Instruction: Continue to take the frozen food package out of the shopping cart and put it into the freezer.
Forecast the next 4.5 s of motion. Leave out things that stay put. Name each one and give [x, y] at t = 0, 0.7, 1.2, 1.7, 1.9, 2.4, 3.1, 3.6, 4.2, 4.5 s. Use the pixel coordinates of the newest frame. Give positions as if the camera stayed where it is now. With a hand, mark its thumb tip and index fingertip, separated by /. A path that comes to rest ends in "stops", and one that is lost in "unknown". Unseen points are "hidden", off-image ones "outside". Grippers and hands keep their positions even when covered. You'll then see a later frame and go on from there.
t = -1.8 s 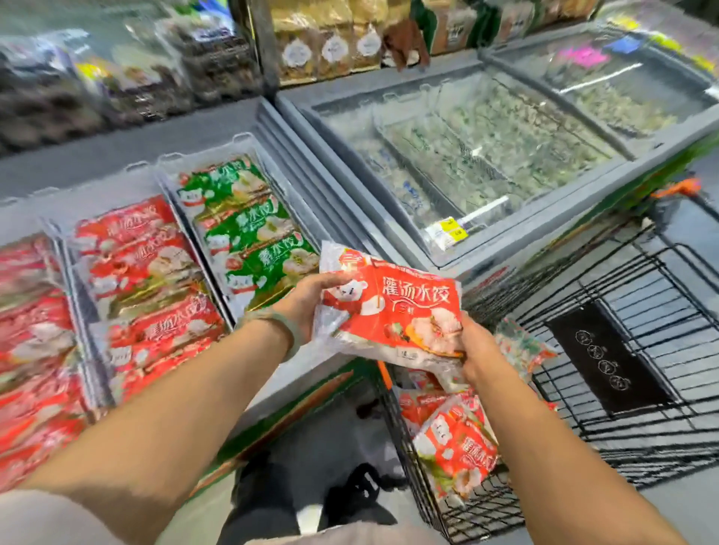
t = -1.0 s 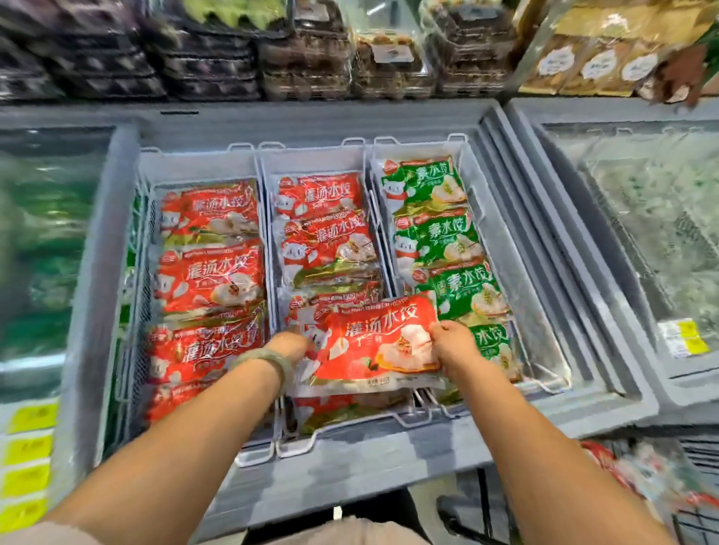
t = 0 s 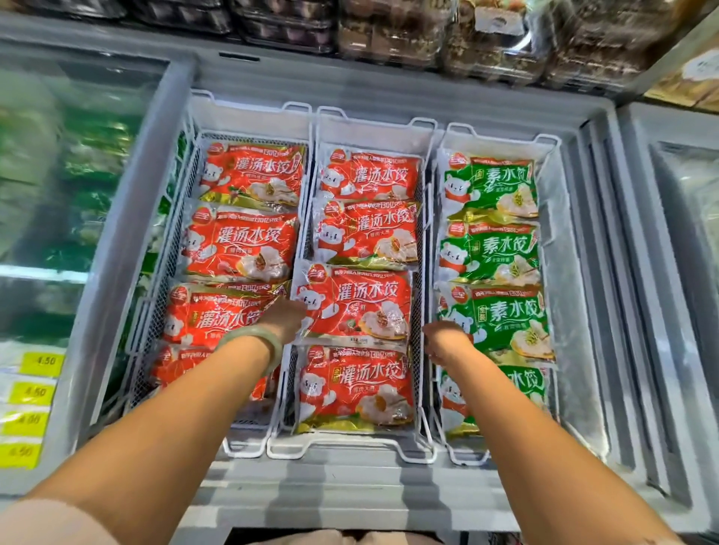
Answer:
left hand: [303, 311]/[301, 312] [404, 362]/[412, 372] [584, 510]/[594, 530] outside outside outside outside outside outside [623, 537]/[626, 540]
right hand: [425, 332]/[425, 332] [488, 464]/[488, 469] outside outside outside outside outside outside outside outside

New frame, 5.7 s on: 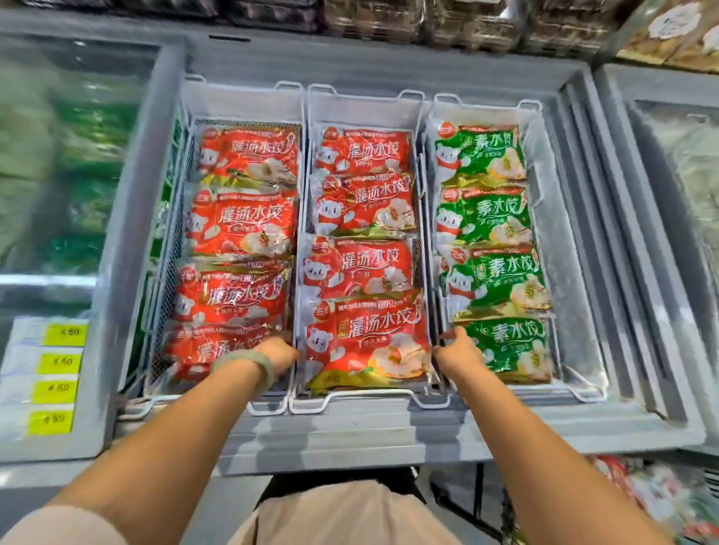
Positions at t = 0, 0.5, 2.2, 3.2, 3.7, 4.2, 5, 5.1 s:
red dumpling package: hidden hidden [613, 483] [661, 514] outside outside [435, 268] [407, 256]
left hand: [296, 354]/[297, 353] [352, 319]/[352, 325] [591, 484]/[613, 494] [689, 533]/[698, 539] outside outside [370, 253]/[376, 250] [330, 235]/[332, 230]
right hand: [440, 347]/[445, 343] [470, 369]/[465, 370] outside outside outside outside [532, 264]/[501, 264] [493, 260]/[467, 256]

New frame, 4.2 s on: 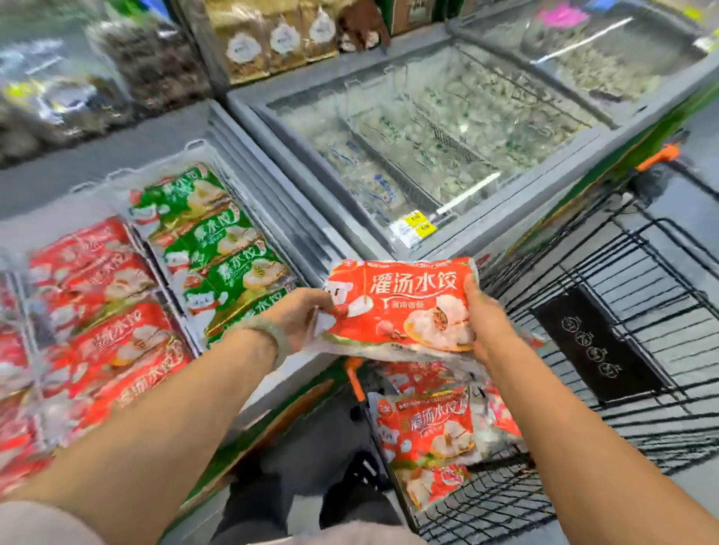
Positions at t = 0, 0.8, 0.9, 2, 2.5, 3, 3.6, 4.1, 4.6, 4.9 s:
red dumpling package: [402, 306] [107, 309] [84, 315] [76, 259] [61, 247] stops
left hand: [326, 305]/[347, 307] outside outside outside outside [7, 284]/[25, 284] [106, 264]/[102, 267] [313, 254]/[316, 262] [423, 325]/[432, 330] [424, 363]/[430, 367]
right hand: [452, 270]/[436, 291] [107, 264]/[88, 278] [86, 278]/[64, 288] [85, 217]/[98, 221] [101, 242]/[96, 243] [140, 276]/[145, 281] [268, 294]/[244, 311] [446, 354]/[437, 357] [528, 419]/[515, 422] [509, 436]/[504, 438]

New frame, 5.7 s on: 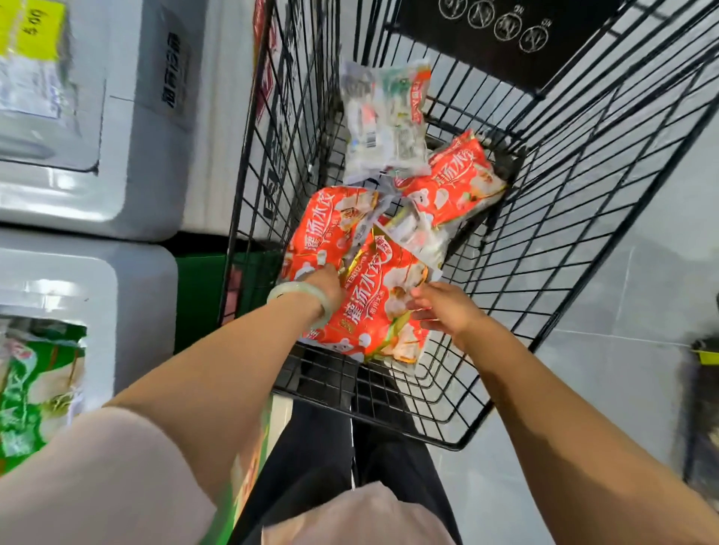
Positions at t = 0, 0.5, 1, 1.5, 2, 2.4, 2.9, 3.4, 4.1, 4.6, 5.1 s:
red and gold dumpling package: [368, 298] [371, 295] [385, 270] [381, 243] [87, 340] outside outside outside outside outside outside
left hand: [348, 291]/[330, 281] [348, 281]/[341, 280] [368, 264]/[364, 256] [251, 206]/[301, 224] outside outside outside outside outside outside outside
right hand: [416, 292]/[411, 294] [411, 297]/[403, 301] [435, 283]/[441, 274] [442, 252]/[392, 238] outside/[73, 316] outside outside outside outside outside outside

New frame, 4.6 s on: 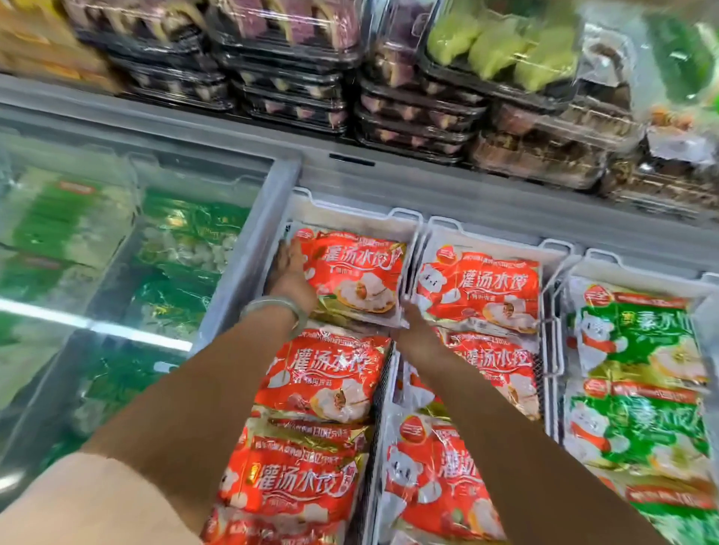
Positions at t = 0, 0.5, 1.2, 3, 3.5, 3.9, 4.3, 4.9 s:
left hand: [300, 285]/[295, 235] [333, 348]/[329, 308] outside/[506, 536] unknown
right hand: [393, 332]/[391, 302] [439, 394]/[429, 394] outside outside outside outside outside unknown

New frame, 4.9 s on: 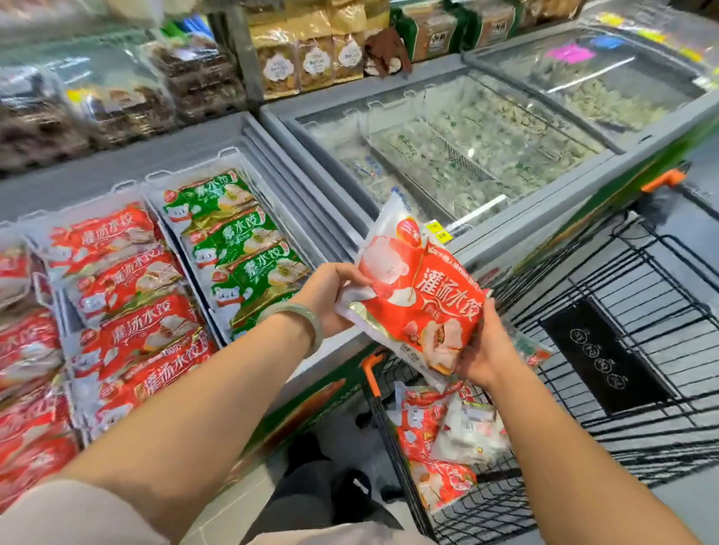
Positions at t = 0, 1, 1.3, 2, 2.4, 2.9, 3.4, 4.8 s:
red dumpling package: [418, 292] outside outside outside outside outside outside hidden
left hand: [364, 290]/[389, 279] outside outside outside outside outside [8, 348]/[27, 353] [432, 355]/[431, 362]
right hand: [482, 288]/[437, 306] [34, 285]/[43, 306] [30, 327]/[10, 332] outside outside/[3, 329] outside/[7, 349] [47, 335]/[42, 344] [508, 422]/[498, 423]

